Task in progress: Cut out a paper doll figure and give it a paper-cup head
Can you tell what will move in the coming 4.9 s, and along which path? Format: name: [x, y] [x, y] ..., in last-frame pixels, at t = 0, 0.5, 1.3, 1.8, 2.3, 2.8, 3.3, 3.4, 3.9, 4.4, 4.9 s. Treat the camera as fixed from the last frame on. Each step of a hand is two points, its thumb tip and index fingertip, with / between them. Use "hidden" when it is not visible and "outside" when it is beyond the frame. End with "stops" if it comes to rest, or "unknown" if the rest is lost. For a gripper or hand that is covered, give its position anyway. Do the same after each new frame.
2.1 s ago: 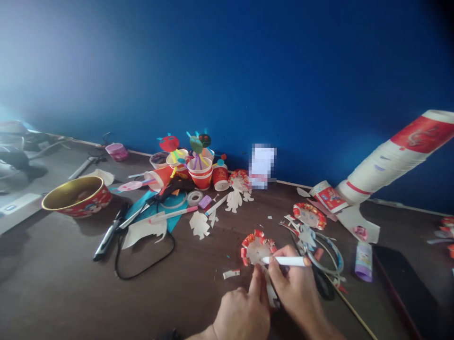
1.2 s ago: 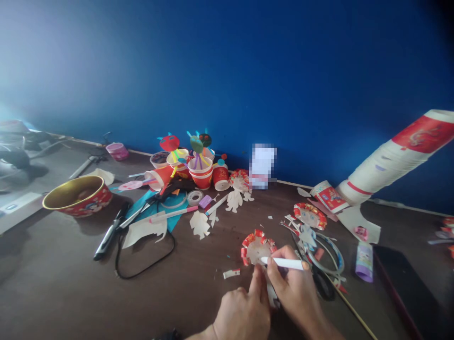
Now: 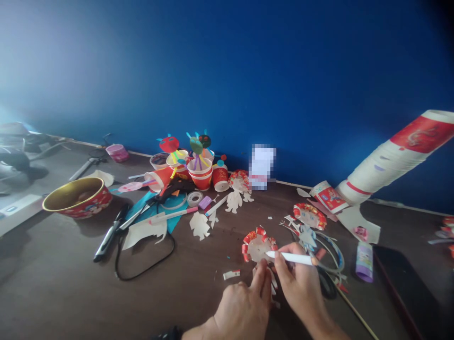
paper doll with red curled hair: [260, 255] [260, 255] [260, 255] [260, 256] [259, 256] [258, 255] [260, 254] [261, 254] [263, 264] [263, 257] [257, 252]
white marker with orange end: [291, 257] [289, 257] [291, 256] [289, 257] [282, 257] [282, 258] [288, 261] [303, 263] [287, 256] [293, 255] [295, 258]
left hand: [266, 302]/[268, 269] [264, 302]/[268, 270] [263, 302]/[268, 271] [265, 301]/[269, 269] [260, 303]/[269, 270] [259, 302]/[269, 268] [262, 302]/[269, 269] [267, 304]/[268, 273] [243, 239]/[241, 233] [250, 236]/[249, 230] [260, 247]/[247, 226]
right hand: [276, 251]/[279, 259] [275, 251]/[278, 260] [276, 250]/[279, 257] [274, 252]/[276, 257] [268, 254]/[269, 258] [269, 256]/[270, 261] [273, 254]/[275, 259] [285, 250]/[282, 246] [277, 249]/[280, 234] [281, 247]/[289, 234] [275, 251]/[291, 236]

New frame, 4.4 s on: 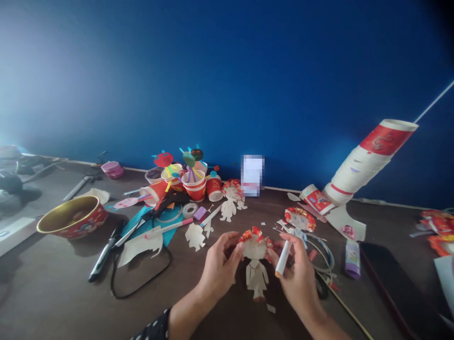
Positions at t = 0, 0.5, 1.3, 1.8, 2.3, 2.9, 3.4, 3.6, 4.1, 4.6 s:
paper doll with red curled hair: [255, 262] [250, 257] [259, 261] [257, 261] [262, 263] [242, 209] [222, 195] [231, 197] [233, 198] [234, 200]
white marker with orange end: [283, 258] [284, 260] [287, 260] [292, 260] [292, 261] [289, 259] [284, 261] [284, 260] [281, 258] [285, 263]
left hand: [241, 242]/[241, 236] [251, 253]/[240, 233] [260, 258]/[258, 264] [257, 257]/[256, 263] [261, 259]/[257, 261] [238, 211]/[231, 215] [216, 193]/[215, 198] [224, 196]/[223, 201] [227, 199]/[225, 202] [229, 199]/[220, 193]
right hand: [271, 251]/[279, 238] [266, 255]/[280, 239] [265, 259]/[275, 251] [268, 257]/[279, 251] [267, 259]/[281, 254] [271, 250]/[283, 243] [267, 247]/[277, 243] [267, 247]/[278, 245] [265, 247]/[276, 243] [271, 245]/[275, 246]

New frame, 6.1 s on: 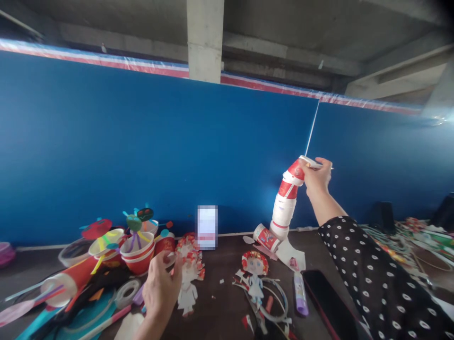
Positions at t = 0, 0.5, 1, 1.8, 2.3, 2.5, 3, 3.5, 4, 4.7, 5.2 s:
white marker with orange end: [315, 164] [301, 206] [280, 268] [264, 293] [267, 290] [267, 288] [274, 275] [270, 275] [269, 271] [297, 249] [276, 294]
short stack of red paper cups: [297, 171] [320, 185] [254, 264] [239, 274] [244, 272] [244, 273] [248, 266] [245, 271] [247, 274] [280, 256] [284, 261]
left hand: [177, 256]/[170, 253] [183, 257]/[176, 253] [243, 284]/[244, 276] [224, 272]/[224, 273] [223, 270]/[228, 271] [224, 271]/[227, 274] [227, 271]/[229, 279] [233, 279]/[236, 284] [235, 286]/[235, 294] [224, 280]/[225, 287] [220, 286]/[224, 290]
right hand: [305, 162]/[315, 159] [340, 180]/[337, 180] [270, 258]/[267, 252] [246, 291]/[253, 267] [254, 281]/[254, 269] [253, 278]/[256, 275] [262, 258]/[261, 255] [257, 263]/[259, 264] [255, 264]/[260, 256] [282, 245]/[288, 239] [273, 283]/[273, 296]

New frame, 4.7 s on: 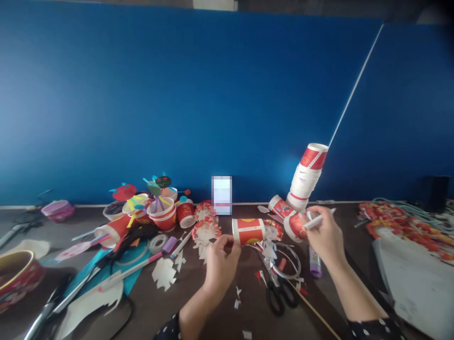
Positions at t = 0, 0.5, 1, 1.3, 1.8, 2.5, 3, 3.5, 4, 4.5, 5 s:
white marker with orange end: [318, 220] [291, 258] [290, 264] [285, 253] [293, 267] [288, 266] [291, 263] [299, 279] [297, 274] stops
red paper cup with gold emblem: [248, 231] [246, 233] [239, 232] [237, 232] [237, 232] [237, 232] [237, 232] [237, 230] [234, 224] [232, 222] [228, 226]
black-handled scissors: [275, 288] [275, 288] [275, 288] [275, 288] [275, 288] [275, 288] [275, 288] [275, 288] [268, 276] [259, 269] [247, 255]
left hand: [239, 242]/[240, 247] [236, 246]/[239, 249] [238, 247]/[239, 254] [245, 248]/[242, 253] [250, 247]/[254, 250] [258, 257]/[264, 262] [252, 242]/[258, 249] [237, 241]/[237, 243] [229, 235]/[228, 238] [227, 230]/[227, 230] [222, 229]/[224, 227]
right hand: [301, 216]/[308, 211] [288, 249]/[287, 259] [289, 251]/[283, 263] [285, 252]/[278, 252] [278, 256]/[268, 244] [274, 253]/[255, 251] [273, 252]/[259, 246] [298, 254]/[285, 259] [284, 293]/[279, 290] [269, 284]/[268, 279] [255, 267]/[256, 262]

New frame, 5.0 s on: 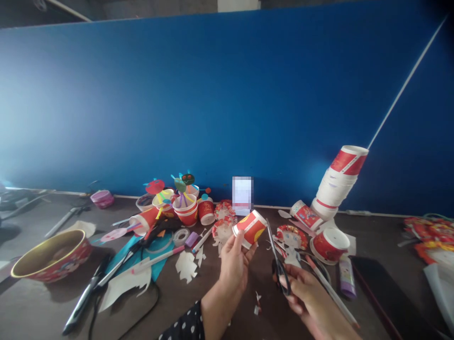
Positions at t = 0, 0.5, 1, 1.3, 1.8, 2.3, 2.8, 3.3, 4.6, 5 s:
red paper cup with gold emblem: [250, 229] [253, 227] [258, 226] [253, 222] [245, 215] [260, 227] [261, 229] stops
black-handled scissors: [277, 262] [273, 263] [271, 268] [270, 273] [265, 279] [272, 277] [272, 275] [271, 275] [270, 272] [272, 271]
left hand: [243, 230]/[245, 228] [245, 232]/[245, 232] [254, 235]/[250, 233] [253, 233]/[249, 231] [245, 228]/[244, 224] [258, 241]/[257, 242] [260, 243]/[259, 245] [259, 242]/[258, 246] [261, 245]/[260, 250] [262, 246]/[261, 251]
right hand: [279, 275]/[279, 270] [271, 279]/[272, 276] [267, 280]/[273, 286] [272, 283]/[273, 301] [268, 292]/[270, 312] [268, 287]/[275, 309] [268, 286]/[275, 304] [264, 287]/[276, 304] [263, 285]/[276, 302] [265, 282]/[276, 299]

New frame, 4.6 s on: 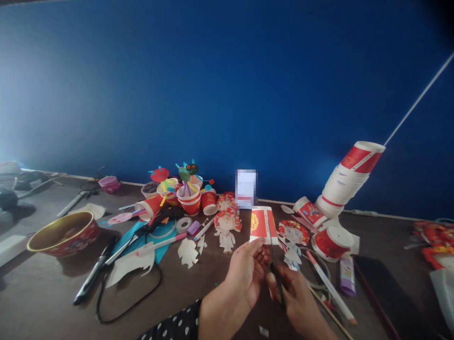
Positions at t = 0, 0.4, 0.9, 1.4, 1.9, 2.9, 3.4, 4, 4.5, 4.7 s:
red paper cup with gold emblem: [263, 225] [263, 224] [270, 223] [255, 233] [255, 235] [255, 236] [255, 237] [258, 242] stops
black-handled scissors: [272, 264] [274, 264] [279, 263] [270, 272] [271, 273] [273, 271] [274, 273] [274, 267] stops
left hand: [262, 238]/[261, 243] [263, 239]/[262, 244] [255, 229]/[254, 252] [241, 214]/[249, 209] [244, 218]/[247, 212] [248, 217]/[249, 213] [249, 219]/[250, 214] stops
right hand: [263, 276]/[274, 293] [265, 274]/[275, 291] [270, 266]/[278, 286] [273, 286]/[274, 308] [268, 281]/[273, 305] [267, 278]/[279, 302] [269, 276]/[274, 305] [272, 274]/[274, 301] [272, 273]/[277, 301] [270, 274]/[278, 302]

